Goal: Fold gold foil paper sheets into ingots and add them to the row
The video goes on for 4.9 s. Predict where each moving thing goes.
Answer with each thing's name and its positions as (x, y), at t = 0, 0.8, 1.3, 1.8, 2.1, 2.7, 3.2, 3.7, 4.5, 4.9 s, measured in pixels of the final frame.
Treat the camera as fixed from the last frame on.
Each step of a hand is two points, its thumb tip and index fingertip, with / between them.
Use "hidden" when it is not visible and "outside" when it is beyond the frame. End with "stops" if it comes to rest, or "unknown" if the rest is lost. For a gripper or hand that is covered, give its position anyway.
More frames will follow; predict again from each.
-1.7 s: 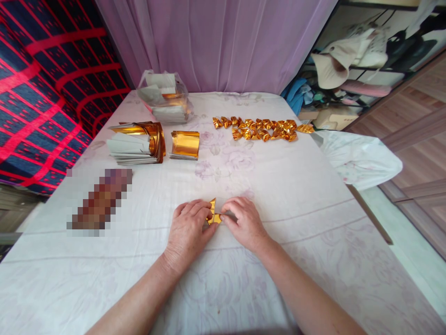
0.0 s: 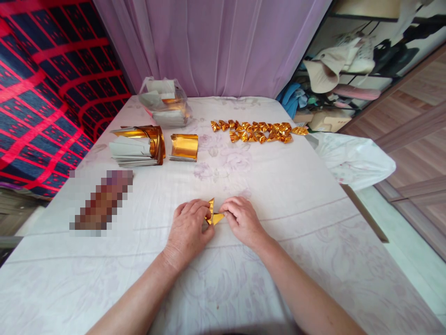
left hand: (206, 224)/(212, 219) (207, 221)/(210, 219) (200, 214)/(211, 210) (200, 211)/(210, 204) (202, 212)/(203, 211) (207, 219)/(206, 213) (208, 222)/(206, 216) stops
right hand: (227, 212)/(219, 214) (236, 210)/(221, 198) (234, 209)/(221, 206) (225, 216)/(218, 218) (220, 221)/(216, 224) (223, 221)/(217, 223) (220, 217)/(218, 220) (217, 214)/(216, 217) stops

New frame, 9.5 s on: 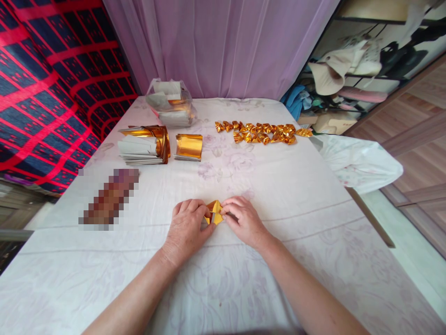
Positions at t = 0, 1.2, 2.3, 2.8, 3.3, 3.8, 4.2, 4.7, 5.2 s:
left hand: (210, 222)/(209, 219) (204, 224)/(206, 217) (208, 220)/(210, 218) (211, 218)/(207, 214) (207, 216)/(209, 214) (206, 213)/(205, 213) (207, 209)/(205, 213) (209, 207)/(203, 212) (209, 208)/(211, 205)

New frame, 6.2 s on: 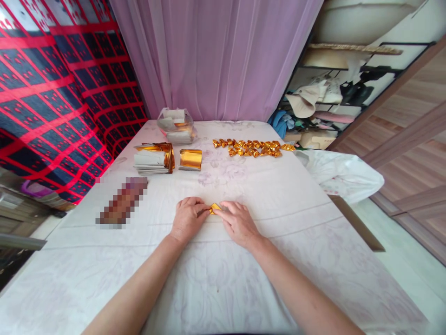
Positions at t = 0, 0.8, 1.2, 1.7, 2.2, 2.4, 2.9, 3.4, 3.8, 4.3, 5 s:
right hand: (223, 217)/(213, 211) (229, 220)/(221, 213) (228, 221)/(220, 214) (228, 217)/(221, 216) (227, 220)/(219, 211) (226, 224)/(218, 214) (232, 220)/(223, 214) (232, 219)/(224, 215) (230, 215)/(227, 214) (230, 213)/(225, 213) (225, 212)/(225, 215)

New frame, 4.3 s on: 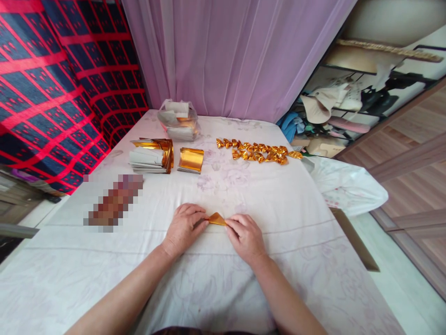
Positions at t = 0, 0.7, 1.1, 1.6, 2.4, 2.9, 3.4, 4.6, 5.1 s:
left hand: (206, 221)/(209, 219) (204, 217)/(204, 220) (203, 217)/(204, 216) (204, 211)/(202, 218) stops
right hand: (228, 225)/(223, 223) (223, 222)/(223, 225) (222, 216)/(222, 222) (225, 212)/(222, 219) stops

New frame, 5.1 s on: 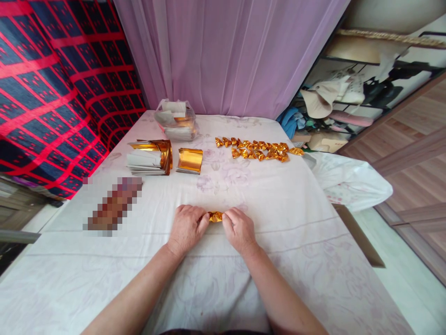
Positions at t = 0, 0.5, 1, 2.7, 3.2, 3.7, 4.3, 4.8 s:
folded gold foil ingot: (215, 217) (215, 216) (214, 218) (227, 155) stops
left hand: (207, 215)/(206, 223) (209, 215)/(208, 224) (208, 216)/(207, 223) (178, 194)/(179, 200) stops
right hand: (225, 214)/(224, 224) (224, 215)/(222, 225) (224, 216)/(222, 226) (227, 161)/(231, 161) (226, 158)/(231, 155) (223, 166)/(228, 162) (204, 161)/(207, 158) (198, 159)/(201, 161)

